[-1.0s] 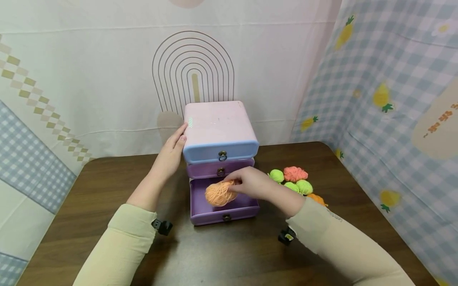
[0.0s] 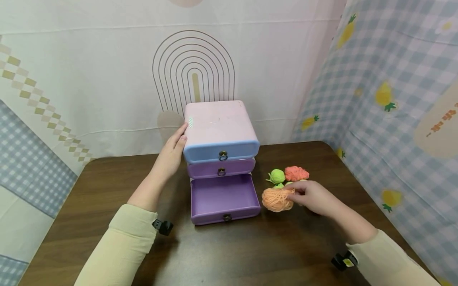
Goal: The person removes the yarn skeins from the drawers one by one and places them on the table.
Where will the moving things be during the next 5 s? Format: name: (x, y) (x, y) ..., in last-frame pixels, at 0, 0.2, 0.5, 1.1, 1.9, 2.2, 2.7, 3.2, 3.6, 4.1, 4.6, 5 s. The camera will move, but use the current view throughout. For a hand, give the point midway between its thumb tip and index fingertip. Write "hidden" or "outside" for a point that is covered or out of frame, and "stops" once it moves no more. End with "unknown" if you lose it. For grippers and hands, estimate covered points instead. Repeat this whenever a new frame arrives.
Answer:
large peach yarn skein: (277, 199) (284, 206) (291, 209) stops
right hand: (285, 194) (291, 200) (297, 203) (299, 201) (291, 202) (279, 209) (256, 221) (238, 226) (235, 228) (235, 228) (234, 230) (229, 230)

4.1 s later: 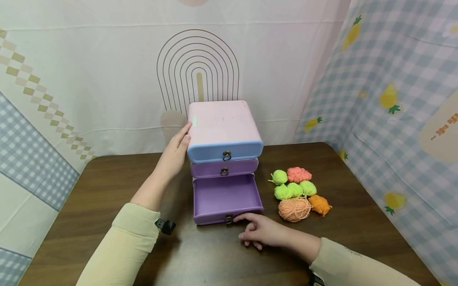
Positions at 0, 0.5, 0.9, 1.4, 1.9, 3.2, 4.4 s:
purple drawer with ring pull: (227, 200) (227, 200) (226, 199) (226, 199) (227, 200) (224, 184) (223, 183)
right hand: (237, 229) (236, 231) (232, 230) (228, 226) (230, 222) (226, 192) (236, 191)

